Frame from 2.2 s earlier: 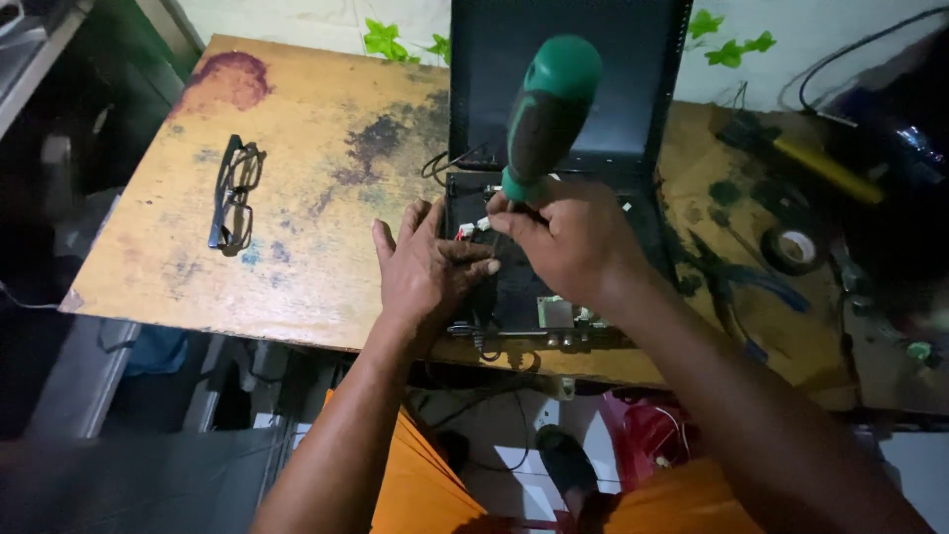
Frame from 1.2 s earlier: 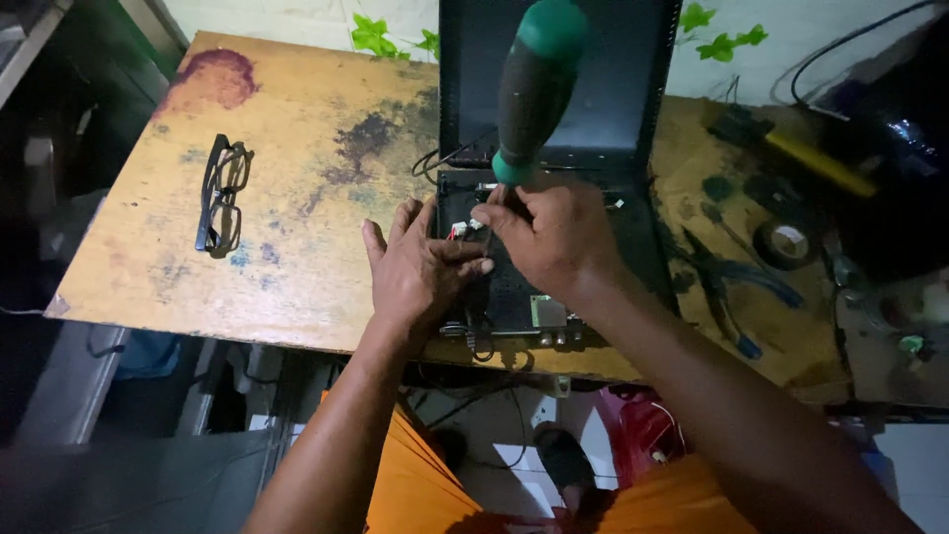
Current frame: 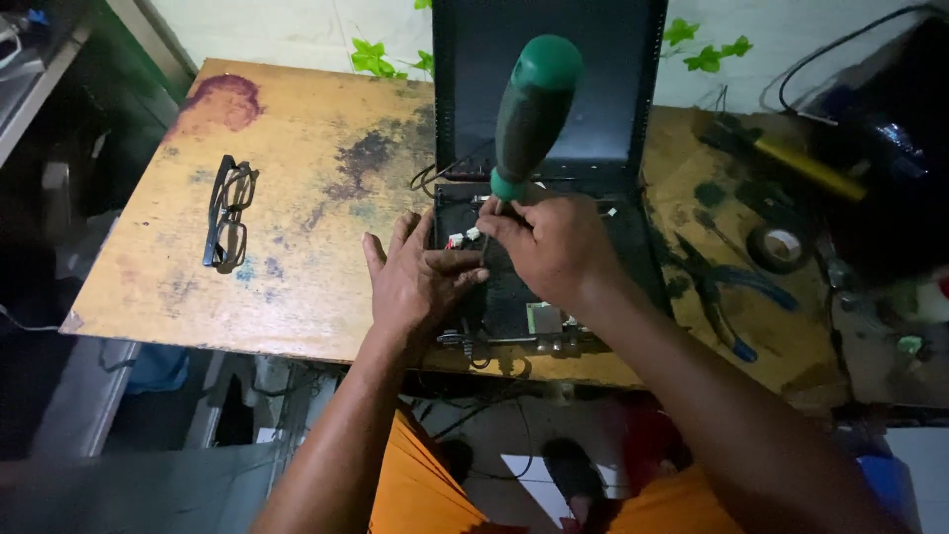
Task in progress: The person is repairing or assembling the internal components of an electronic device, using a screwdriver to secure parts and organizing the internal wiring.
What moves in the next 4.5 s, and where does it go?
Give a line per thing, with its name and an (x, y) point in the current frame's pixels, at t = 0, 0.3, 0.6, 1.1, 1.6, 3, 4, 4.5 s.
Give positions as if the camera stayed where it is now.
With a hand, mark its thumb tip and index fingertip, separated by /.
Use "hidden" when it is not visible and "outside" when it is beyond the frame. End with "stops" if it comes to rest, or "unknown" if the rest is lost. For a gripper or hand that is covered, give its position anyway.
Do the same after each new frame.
green and black screwdriver: (525, 139) (495, 143) (508, 154) (512, 152) (504, 152) (425, 174) (476, 142) (472, 142)
left hand: (482, 278)/(482, 261) (478, 280)/(479, 263) (481, 280)/(481, 265) (481, 278)/(482, 260) (483, 278)/(481, 260) (468, 291)/(472, 260) (476, 280)/(477, 256) (469, 290)/(473, 259)
right hand: (484, 213)/(490, 209) (475, 215)/(476, 210) (477, 216)/(482, 216) (477, 219)/(478, 210) (477, 215)/(482, 225) (455, 232)/(460, 236) (463, 213)/(472, 222) (465, 213)/(472, 224)

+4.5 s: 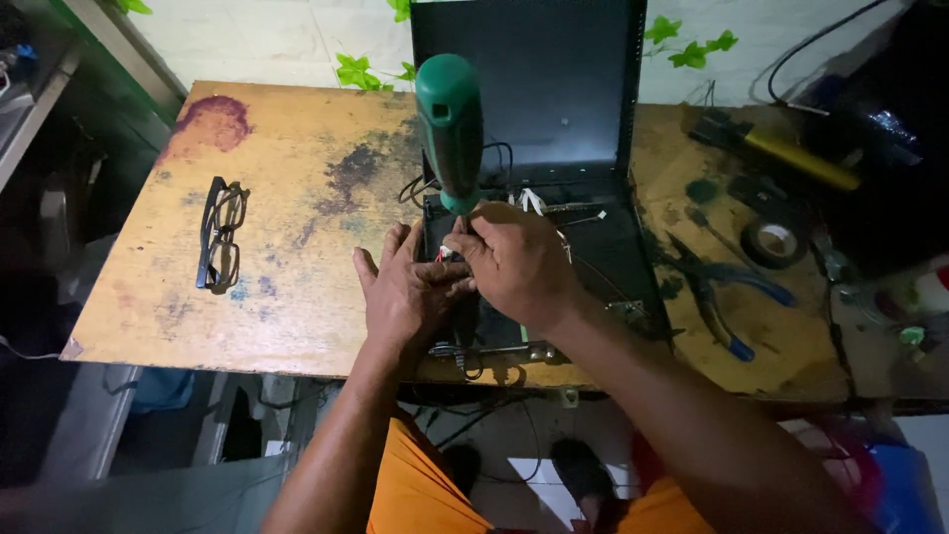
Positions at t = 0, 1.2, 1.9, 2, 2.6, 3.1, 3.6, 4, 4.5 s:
green and black screwdriver: (454, 154) (471, 149) (461, 147) (452, 149) (610, 111) (831, 277) (840, 270) (823, 279) (837, 265)
right hand: (450, 225)/(459, 235) (457, 229)/(466, 234) (450, 231)/(465, 238) (449, 233)/(467, 238) (653, 248)/(620, 240) (869, 338)/(878, 333) (884, 330)/(888, 323) (877, 335)/(879, 312) (853, 316)/(861, 346)

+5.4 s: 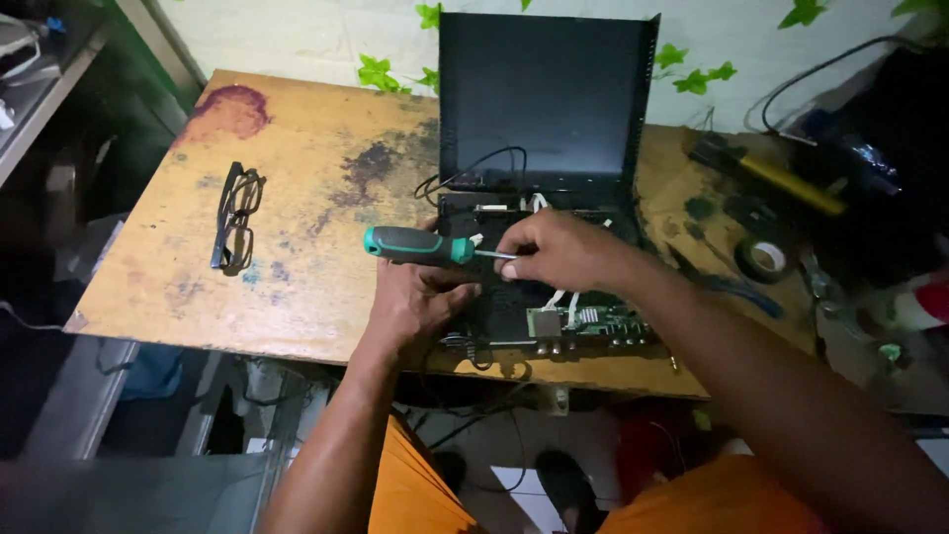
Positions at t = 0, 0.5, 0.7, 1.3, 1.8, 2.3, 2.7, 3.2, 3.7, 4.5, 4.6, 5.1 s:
green and black screwdriver: (433, 248) (432, 251) (430, 249) (431, 242) (431, 246) (430, 244) (432, 241) (595, 140) (581, 158) (575, 158) (573, 160) (558, 165)
left hand: (475, 291)/(475, 280) (474, 297)/(480, 281) (475, 297)/(483, 280) (466, 300)/(474, 282) (487, 295)/(488, 276) stops
right hand: (510, 272)/(502, 269) (496, 291)/(493, 285) (494, 289)/(491, 283) (491, 285)/(489, 280) (491, 287)/(490, 279) (490, 290)/(495, 276) (491, 276)/(498, 266) (532, 223)/(531, 225) (525, 232)/(520, 225) (522, 228)/(516, 224) (520, 230)/(516, 226) (512, 232)/(508, 226)

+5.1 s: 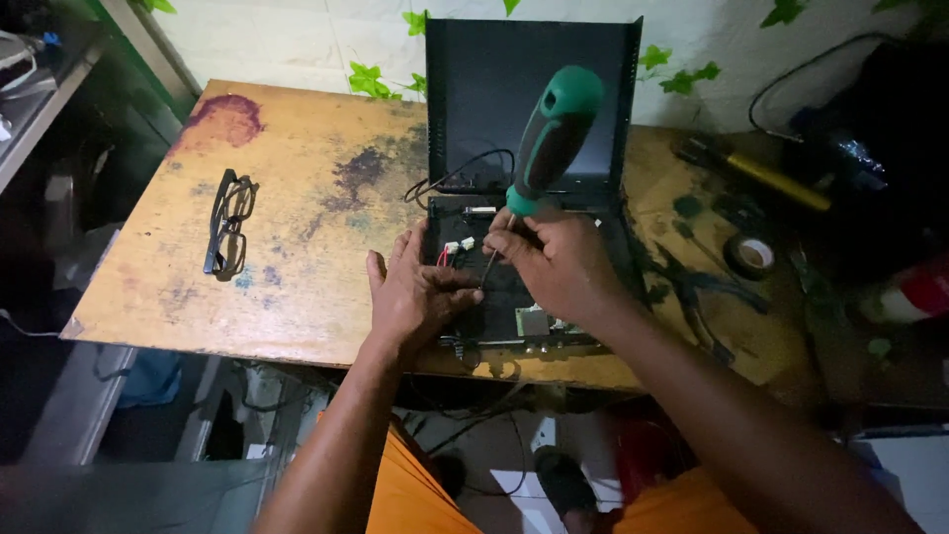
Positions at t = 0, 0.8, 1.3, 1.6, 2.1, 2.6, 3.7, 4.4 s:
green and black screwdriver: (540, 163) (546, 164) (545, 169) (548, 173) (557, 173) (549, 178) (549, 187) (544, 178)

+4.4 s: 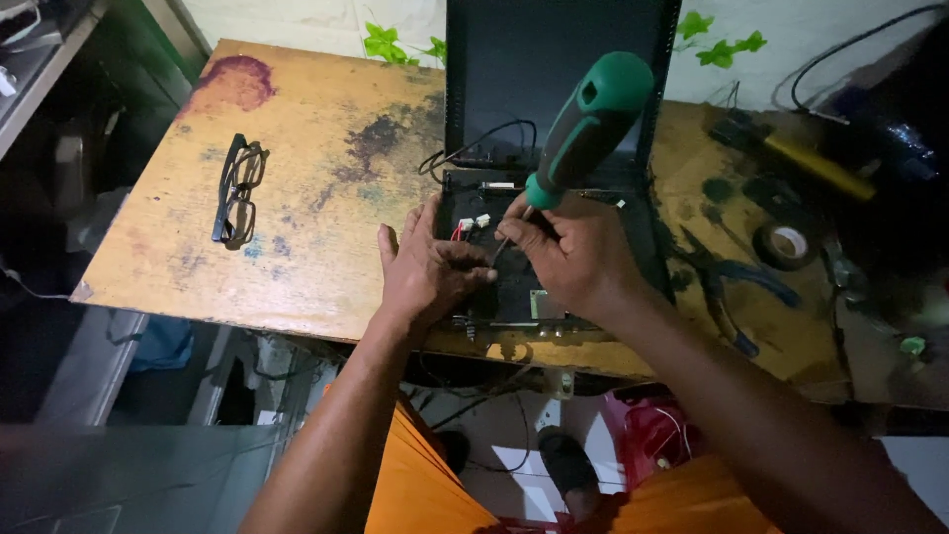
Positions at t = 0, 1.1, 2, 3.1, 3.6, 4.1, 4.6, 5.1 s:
green and black screwdriver: (568, 153) (538, 138) (560, 140) (583, 160) (622, 146) (595, 148) (559, 153) (516, 130)
right hand: (509, 218)/(506, 214) (500, 214)/(498, 209) (511, 212)/(512, 215) (508, 234)/(516, 230) (527, 210)/(536, 213) (517, 220)/(522, 225) (501, 226)/(504, 232) (484, 215)/(495, 225)

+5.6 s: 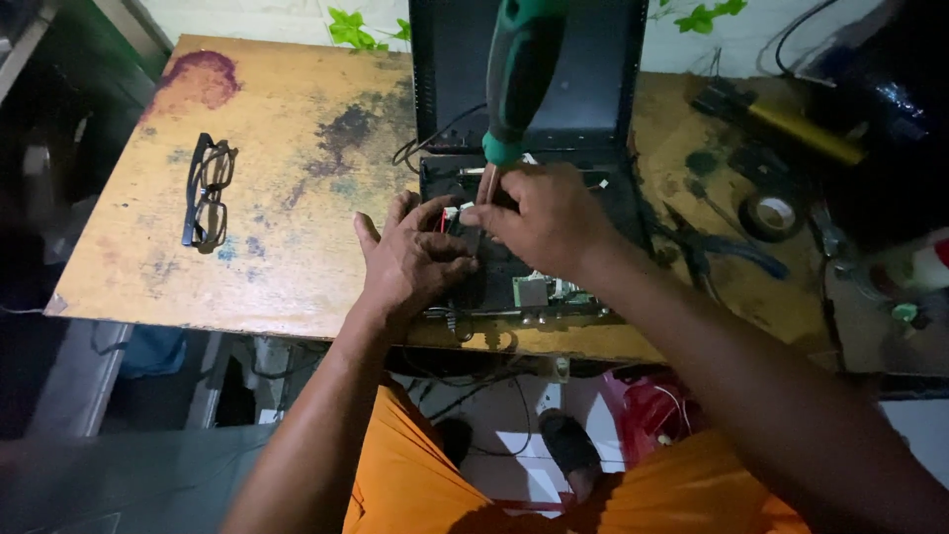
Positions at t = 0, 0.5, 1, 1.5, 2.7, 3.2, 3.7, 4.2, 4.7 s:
green and black screwdriver: (513, 98) (505, 100) (493, 112) (507, 137) (498, 116) (502, 120) (477, 124) (514, 106) (511, 123)
right hand: (475, 212)/(487, 213) (472, 209)/(473, 203) (468, 216)/(476, 213) (461, 214)/(463, 217) (470, 204)/(467, 194) (470, 208)/(453, 168) (450, 152)/outside (452, 136)/(533, 32) (502, 136)/(473, 46)

